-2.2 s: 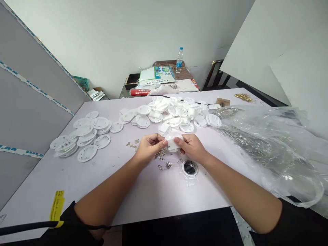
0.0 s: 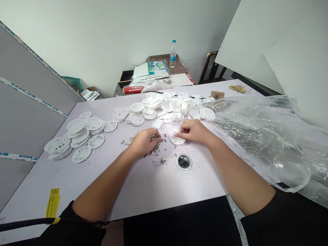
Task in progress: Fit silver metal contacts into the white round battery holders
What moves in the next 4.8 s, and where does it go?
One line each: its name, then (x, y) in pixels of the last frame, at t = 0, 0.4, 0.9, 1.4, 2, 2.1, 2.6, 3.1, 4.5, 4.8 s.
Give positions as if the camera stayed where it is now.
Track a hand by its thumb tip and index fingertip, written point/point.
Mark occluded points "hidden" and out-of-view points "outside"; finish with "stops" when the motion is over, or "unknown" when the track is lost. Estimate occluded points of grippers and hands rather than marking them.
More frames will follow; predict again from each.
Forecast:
white round battery holder: (177, 137) (177, 136) (174, 132) (170, 133) (169, 130) (167, 130) (165, 132) (164, 133) (169, 139) (171, 142)
thin dark metal tool: (155, 137) (153, 136) (154, 135) (151, 135) (149, 133) (148, 134) (147, 136) (146, 135) hidden hidden
left hand: (161, 139)/(160, 140) (159, 137)/(163, 132) (159, 134)/(162, 136) (154, 135)/(159, 137) (158, 133)/(157, 136) (158, 133)/(157, 136) (156, 133)/(156, 134) (155, 133)/(154, 132) (157, 139)/(158, 133) (155, 145)/(165, 142)
right hand: (176, 136)/(184, 136) (176, 133)/(175, 128) (171, 128)/(174, 127) (170, 131)/(169, 126) (168, 131)/(173, 123) (169, 131)/(174, 125) (167, 131)/(166, 128) (164, 135)/(165, 128) (165, 149)/(164, 132) (167, 151)/(168, 140)

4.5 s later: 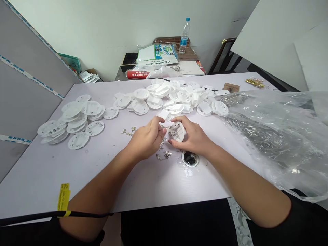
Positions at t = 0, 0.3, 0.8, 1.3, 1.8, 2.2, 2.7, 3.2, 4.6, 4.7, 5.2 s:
thin dark metal tool: hidden hidden hidden hidden hidden hidden hidden hidden hidden (166, 133) (157, 129)
left hand: (163, 131)/(164, 124) (159, 137)/(171, 135) (162, 138)/(171, 138) (159, 140)/(166, 142) (161, 141)/(167, 141) (161, 139)/(167, 141) (164, 137)/(173, 135) (160, 139)/(168, 139) (163, 137)/(169, 137) (167, 134)/(172, 129) (172, 134)/(171, 131)
right hand: (171, 142)/(171, 124) (172, 145)/(175, 133) (173, 145)/(175, 135) (173, 144)/(175, 137) (173, 145)/(177, 135) (173, 144)/(178, 134) (174, 144)/(177, 135) (174, 144)/(177, 135) (173, 140)/(177, 130) (171, 137)/(180, 124) (180, 120)/(173, 128)

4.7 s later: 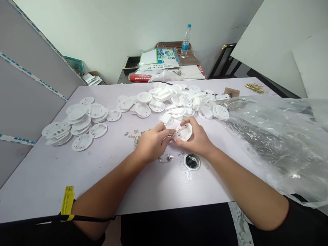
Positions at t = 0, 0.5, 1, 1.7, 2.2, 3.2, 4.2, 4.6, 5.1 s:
white round battery holder: (184, 132) (179, 130) (177, 130) (185, 114) (184, 120) (177, 132) stops
thin dark metal tool: (169, 137) (161, 132) (154, 131) (160, 133) (164, 134) (160, 133) (159, 131) (159, 128) (158, 131)
left hand: (169, 137)/(174, 132) (175, 137)/(174, 135) (173, 135)/(168, 135) (182, 154)/(185, 154) (173, 135)/(175, 136) (166, 132)/(170, 130) (169, 132)/(167, 131) (167, 131)/(163, 126) (169, 134)/(167, 133)
right hand: (174, 140)/(182, 128) (183, 125)/(176, 132) (181, 127)/(175, 135) (186, 120)/(185, 115) (183, 127)/(183, 117) (180, 139)/(175, 131) (181, 139)/(177, 132) stops

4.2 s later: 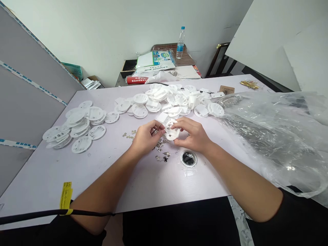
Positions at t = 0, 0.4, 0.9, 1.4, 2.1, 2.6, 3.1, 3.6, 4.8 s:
white round battery holder: (172, 130) (171, 130) (172, 131) (173, 132) (176, 135) (177, 136) (177, 138) stops
left hand: (165, 131)/(163, 130) (163, 130)/(158, 125) (165, 132)/(163, 132) (167, 134)/(164, 130) (168, 139)/(163, 136) (172, 139)/(165, 137) (162, 140)/(167, 141) (165, 141)/(169, 144) (163, 142)/(170, 144)
right hand: (177, 137)/(172, 130) (175, 137)/(171, 131) (175, 137)/(173, 132) (176, 142)/(175, 133) (173, 148)/(179, 139) (174, 151)/(179, 142) (181, 144)/(181, 141) stops

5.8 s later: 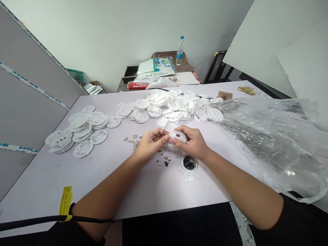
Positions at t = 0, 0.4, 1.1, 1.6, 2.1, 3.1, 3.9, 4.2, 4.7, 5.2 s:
white round battery holder: (163, 124) (163, 124) (163, 124) (163, 124) (163, 124) (164, 122) (185, 123) (189, 123) (186, 126) (179, 131)
thin dark metal tool: (165, 130) (164, 132) (158, 134) (158, 136) (99, 116) hidden (164, 123) (161, 123) (156, 123) (154, 131)
left hand: (171, 136)/(168, 137) (173, 137)/(169, 138) (170, 142)/(164, 142) (170, 142)/(166, 142) (115, 111)/(112, 110) (164, 125)/(158, 124) (174, 120)/(173, 129) (169, 132)/(172, 132) (164, 123)/(164, 124) (163, 129)/(167, 129)
right hand: (171, 143)/(174, 135) (175, 136)/(174, 135) (174, 146)/(179, 144) (174, 146)/(184, 145) (176, 132)/(174, 129) (177, 130)/(174, 130) (182, 121)/(183, 123) (185, 119)/(186, 121) (179, 125)/(180, 122) (177, 128)/(181, 126)

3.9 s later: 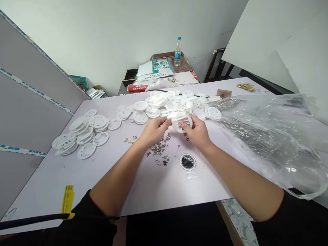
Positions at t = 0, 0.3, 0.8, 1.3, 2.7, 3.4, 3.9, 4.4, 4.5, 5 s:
white round battery holder: (181, 123) (186, 123) (182, 126) (176, 131) (175, 133) (172, 133) (170, 134) (172, 133) stops
thin dark metal tool: (162, 124) (159, 124) (154, 124) (152, 132) (155, 133) (155, 131) (157, 132) (158, 134) stops
left hand: (171, 121)/(171, 129) (168, 133)/(171, 133) (162, 123)/(162, 125) (161, 130)/(165, 129) (167, 132)/(165, 133) (166, 131)/(163, 134) (167, 132)/(163, 134) (169, 132)/(164, 135) (169, 131)/(164, 135) (170, 133)/(164, 137)
right hand: (179, 121)/(181, 123) (182, 120)/(184, 121) (176, 125)/(178, 123) (175, 128)/(178, 127) (173, 133)/(172, 130) (172, 135)/(171, 132) (171, 136)/(170, 134) (172, 134)/(170, 132) stops

